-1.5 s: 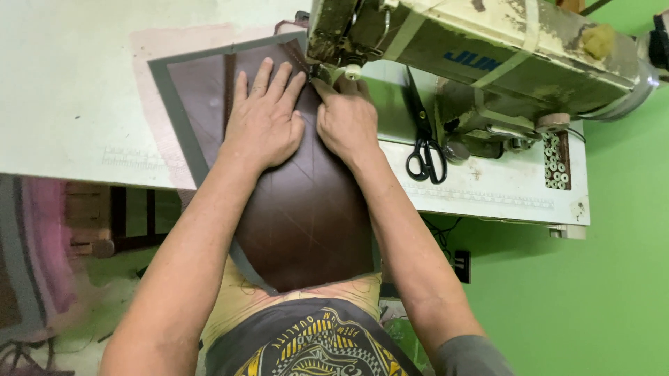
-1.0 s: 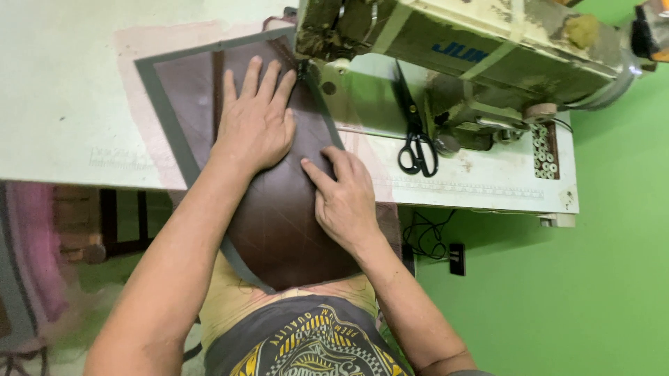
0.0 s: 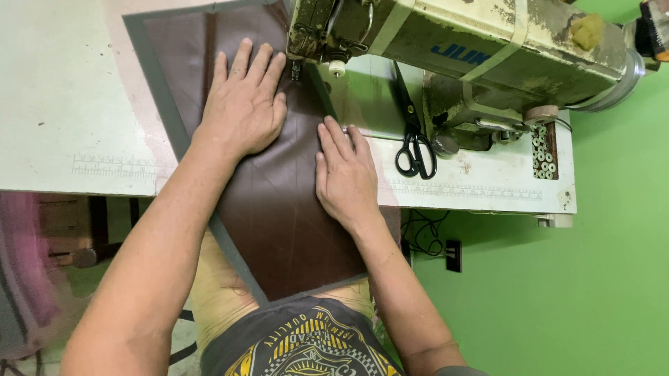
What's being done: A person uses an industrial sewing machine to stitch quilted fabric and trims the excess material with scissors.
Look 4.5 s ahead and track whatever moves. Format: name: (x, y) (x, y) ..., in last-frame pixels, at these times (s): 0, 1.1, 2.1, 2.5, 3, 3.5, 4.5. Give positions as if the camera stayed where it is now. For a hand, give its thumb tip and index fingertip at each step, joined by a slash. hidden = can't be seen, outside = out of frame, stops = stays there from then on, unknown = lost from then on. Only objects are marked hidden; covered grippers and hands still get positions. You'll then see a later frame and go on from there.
brown quilted leather panel: (261, 146) (274, 123) (284, 89) (280, 93) (284, 92) (278, 93) (274, 98)
left hand: (285, 96)/(280, 53) (284, 111)/(274, 63) (278, 64)/(269, 20) (294, 172)/(286, 121) (281, 186)/(287, 154) (276, 190)/(281, 165) (271, 189)/(274, 164)
right hand: (319, 154)/(321, 124) (320, 124)/(332, 91) (322, 84)/(333, 76) (325, 89)/(339, 96) (447, 151)/(456, 135) (341, 138)/(327, 111) (303, 233)/(281, 215)

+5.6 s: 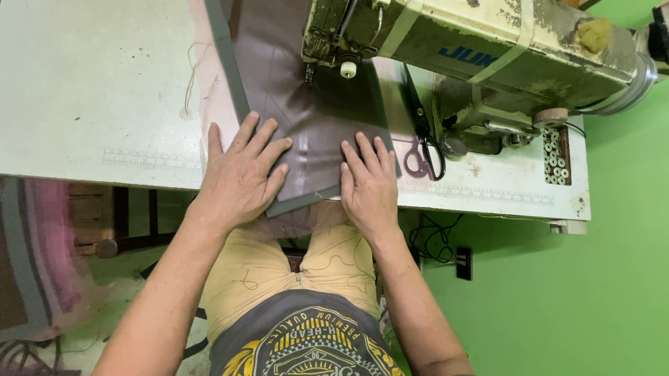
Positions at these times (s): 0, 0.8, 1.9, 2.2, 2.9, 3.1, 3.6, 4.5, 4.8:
brown quilted leather panel: (293, 89) (294, 56) (291, 17) (289, 9) outside outside outside outside (137, 27)
left hand: (287, 166)/(289, 144) (295, 115)/(294, 85) (295, 72)/(296, 33) (295, 65)/(296, 26) (296, 60)/(297, 21) (297, 59)/(297, 20) (296, 59)/(296, 21) (283, 47)/(282, 23) (269, 70)/(245, 86)
right hand: (345, 165)/(343, 145) (353, 116)/(353, 94) (358, 67)/(357, 79) (360, 65)/(363, 89) (659, 87)/(651, 103) (648, 77)/(633, 94) (646, 67)/(636, 86) (618, 131)/(642, 122) (492, 141)/(489, 134)

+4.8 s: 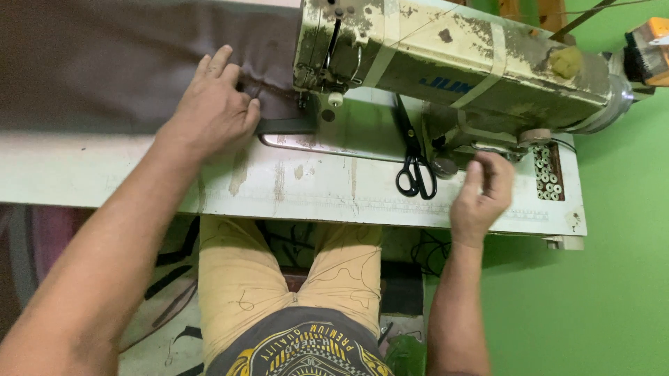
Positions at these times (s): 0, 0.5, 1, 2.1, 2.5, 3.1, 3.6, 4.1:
brown quilted leather panel: (141, 68) (214, 193) (200, 197) (171, 171) (166, 162) (184, 171) stops
left hand: (263, 101)/(241, 116) (257, 135)/(263, 98) (293, 138)/(292, 103) (287, 101)/(292, 68) (288, 90)/(293, 57) (276, 123)/(285, 87) (277, 133)/(285, 95) (276, 133)/(285, 98)
right hand: (477, 164)/(474, 157) (346, 136)/(339, 134) (328, 135)/(316, 110) (326, 99)/(328, 101) (328, 94)/(332, 91) (640, 78)/(640, 102) (634, 98)/(618, 101) (620, 118)/(607, 121)

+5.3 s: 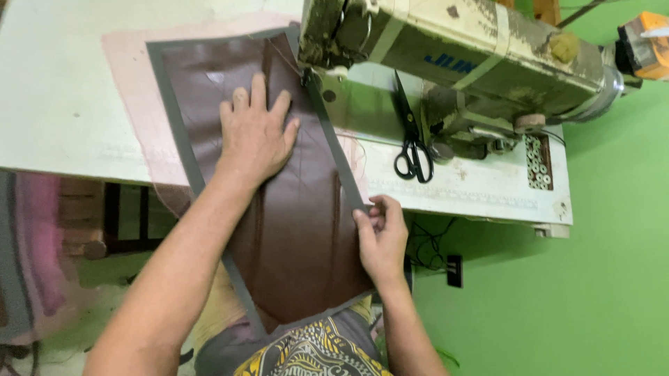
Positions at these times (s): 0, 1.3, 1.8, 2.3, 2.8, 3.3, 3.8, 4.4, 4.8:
brown quilted leather panel: (267, 172) (266, 155) (270, 154) (271, 157) (269, 159) (271, 162) (271, 162) (273, 147) (275, 122)
left hand: (297, 125)/(289, 97) (306, 122)/(285, 75) (308, 153)/(291, 109) (302, 154)/(283, 107) (286, 152)/(280, 107) (286, 155)/(282, 108) (286, 156)/(287, 110) (286, 140)/(284, 94) (285, 134)/(280, 92)
right hand: (359, 215)/(372, 201) (371, 201)/(379, 180) (427, 155)/(442, 149) (321, 120)/(311, 99) (317, 134)/(301, 123) (315, 215)/(300, 196) (319, 184)/(322, 156) (316, 169)/(324, 139) (313, 162)/(329, 129)

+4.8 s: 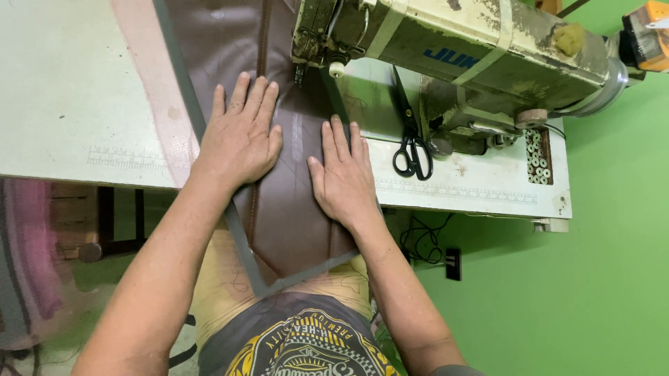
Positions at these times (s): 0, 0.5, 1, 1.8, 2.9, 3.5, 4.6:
brown quilted leather panel: (270, 120) (276, 95) (278, 75) (284, 65) (278, 60) (278, 59) (278, 37)
left hand: (280, 133)/(274, 89) (280, 109)/(269, 67) (277, 85)/(266, 47) (304, 186)/(272, 108) (289, 199)/(261, 126) (280, 195)/(263, 128) (282, 169)/(264, 107)
right hand: (310, 161)/(326, 126) (312, 149)/(328, 115) (315, 135)/(332, 103) (406, 152)/(421, 135) (311, 120)/(297, 106) (318, 210)/(296, 196) (342, 152)/(350, 126)

